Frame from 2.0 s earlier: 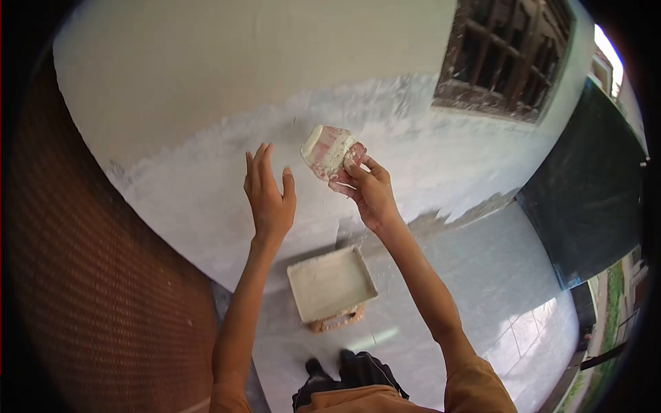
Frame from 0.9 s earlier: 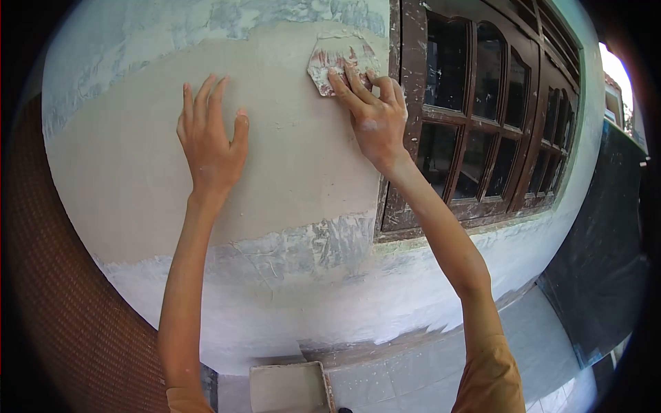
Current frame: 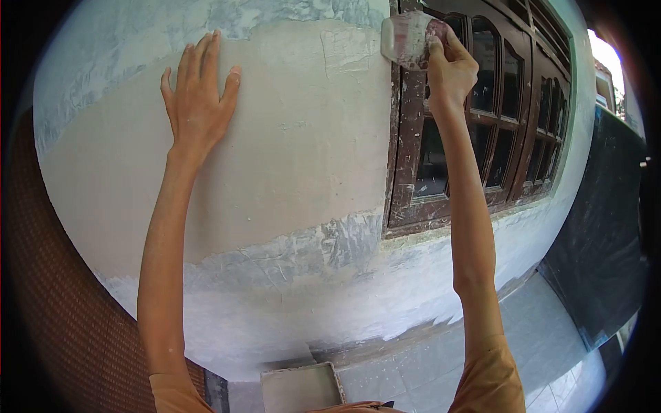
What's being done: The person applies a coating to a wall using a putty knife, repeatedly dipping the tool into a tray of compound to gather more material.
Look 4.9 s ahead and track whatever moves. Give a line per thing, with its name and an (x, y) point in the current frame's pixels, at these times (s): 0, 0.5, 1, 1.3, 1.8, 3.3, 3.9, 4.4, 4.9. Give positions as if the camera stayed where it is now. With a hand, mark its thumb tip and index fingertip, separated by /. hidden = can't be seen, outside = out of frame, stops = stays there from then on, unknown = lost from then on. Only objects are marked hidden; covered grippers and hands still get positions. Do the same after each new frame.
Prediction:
red plastic putty scraper: (412, 40) (367, 26) (370, 53) (362, 65) (426, 76) (406, 32) (414, 43) (379, 55) (380, 80)
left hand: (233, 70)/(219, 34) (238, 57)/(221, 25) (237, 62)/(220, 29) (237, 65)/(221, 30) unknown
right hand: (431, 37)/(439, 21) (391, 25)/(400, 8) (396, 50)/(401, 32) (386, 65)/(393, 47) (441, 80)/(451, 67) (429, 39)/(439, 25) (431, 44)/(440, 31) (405, 54)/(415, 38) (401, 82)/(409, 64)

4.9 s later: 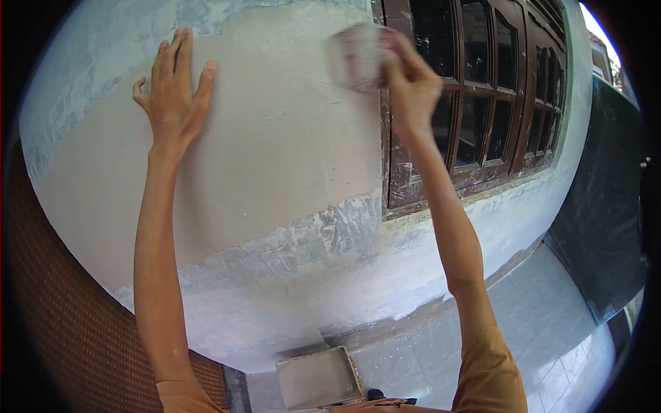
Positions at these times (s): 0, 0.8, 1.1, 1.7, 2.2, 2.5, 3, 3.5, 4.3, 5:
red plastic putty scraper: (365, 58) (405, 76) (403, 56) (363, 48) (406, 13) (370, 17) (413, 45) (364, 94) (316, 21) (375, 15)
right hand: (387, 57)/(393, 38) (415, 80)/(426, 63) (424, 59)/(433, 43) (391, 46)/(399, 29) (426, 11)/(433, 1) (393, 14)/(396, 2) (424, 51)/(431, 38) (395, 94)/(399, 78) (351, 16)/(359, 1) (400, 19)/(407, 5)

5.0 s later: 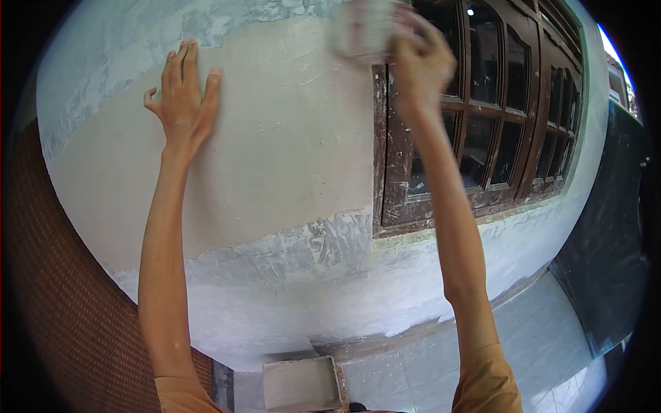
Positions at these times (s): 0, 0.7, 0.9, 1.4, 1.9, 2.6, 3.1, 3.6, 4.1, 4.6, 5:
red plastic putty scraper: (370, 30) (418, 71) (368, 109) (254, 353) (277, 400) (277, 407) (291, 400) (280, 385) (224, 339) (237, 212) (283, 32)
left hand: (212, 73)/(195, 42) (209, 76)/(190, 47) (196, 121)/(165, 86) (198, 351)/(194, 342) (255, 405)/outside outside outside (247, 404)/(257, 404) (180, 339)/(194, 331) (135, 227)/(140, 201) (198, 115)/(186, 88)
right hand: (394, 34)/(404, 19) (435, 74)/(448, 64) (390, 112)/(404, 97) (259, 355)/(264, 345) (283, 398)/(278, 394) (281, 406)/(276, 403) (291, 393)/(288, 390) (284, 386)/(285, 380) (228, 353)/(238, 342) (249, 231)/(256, 213) (315, 47)/(311, 21)

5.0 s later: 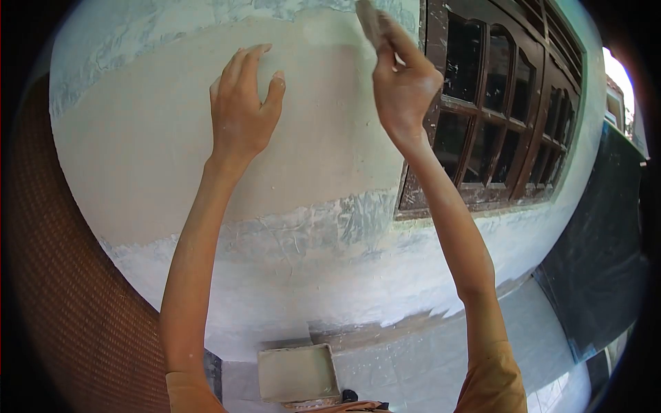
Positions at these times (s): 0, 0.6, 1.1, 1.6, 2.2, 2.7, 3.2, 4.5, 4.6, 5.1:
red plastic putty scraper: (372, 26) (326, 59) (375, 44) (343, 25) (351, 21) (348, 44) (406, 54) (353, 76) (384, 76) (390, 31)
left hand: (277, 75)/(267, 47) (257, 70)/(250, 41) (258, 57)/(253, 24) (258, 45)/(252, 14) (258, 47)/(253, 18) (252, 51)/(251, 18) (257, 53)/(250, 19) (261, 57)/(253, 20) (258, 55)/(251, 19) (255, 56)/(252, 19)
right hand: (395, 45)/(397, 24) (330, 92)/(309, 72) (397, 50)/(401, 28) (371, 15)/(379, 3) (378, 7)/outside (375, 37)/(380, 24) (427, 52)/(434, 38) (384, 74)/(391, 59) (406, 78)/(412, 65) (407, 26)/(413, 14)

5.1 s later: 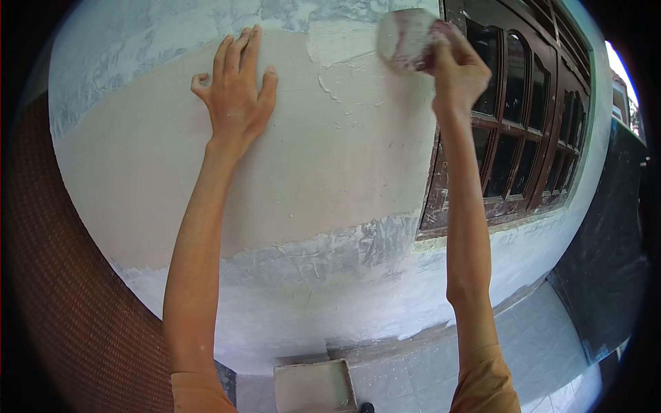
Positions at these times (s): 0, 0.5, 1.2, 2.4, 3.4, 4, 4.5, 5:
red plastic putty scraper: (412, 41) (386, 37) (439, 66) (459, 87) (428, 58) (435, 90) (465, 106) (468, 109)
right hand: (431, 36)/(436, 22) (415, 32)/(417, 18) (455, 66)/(461, 53) (478, 89)/(484, 77) (455, 61)/(460, 48) (456, 93)/(461, 81) (484, 108)/(490, 96) (484, 112)/(490, 99)

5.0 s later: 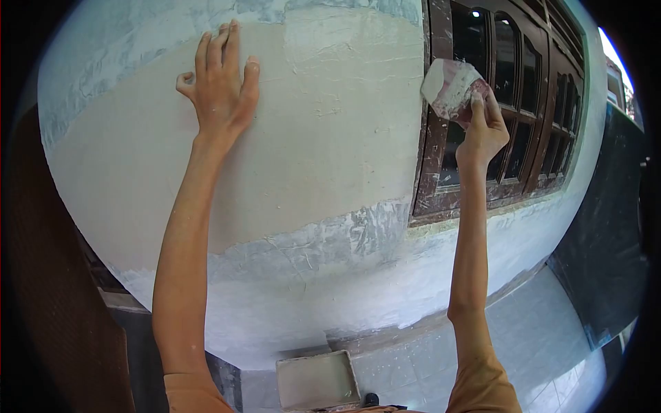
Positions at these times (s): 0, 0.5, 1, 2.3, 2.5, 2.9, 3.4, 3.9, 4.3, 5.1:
red plastic putty scraper: (454, 91) (428, 41) (359, 16) (430, 45) (359, 28) (391, 41) (438, 49) (467, 64) (374, 29) (313, 359)
right hand: (471, 93)/(477, 79) (451, 43)/(455, 31) (388, 9)/outside (458, 51)/(459, 37) (394, 24)/(398, 14) (421, 33)/(423, 21) (462, 50)/(465, 39) (489, 68)/(493, 57) (399, 22)/(404, 12) (323, 357)/(324, 348)

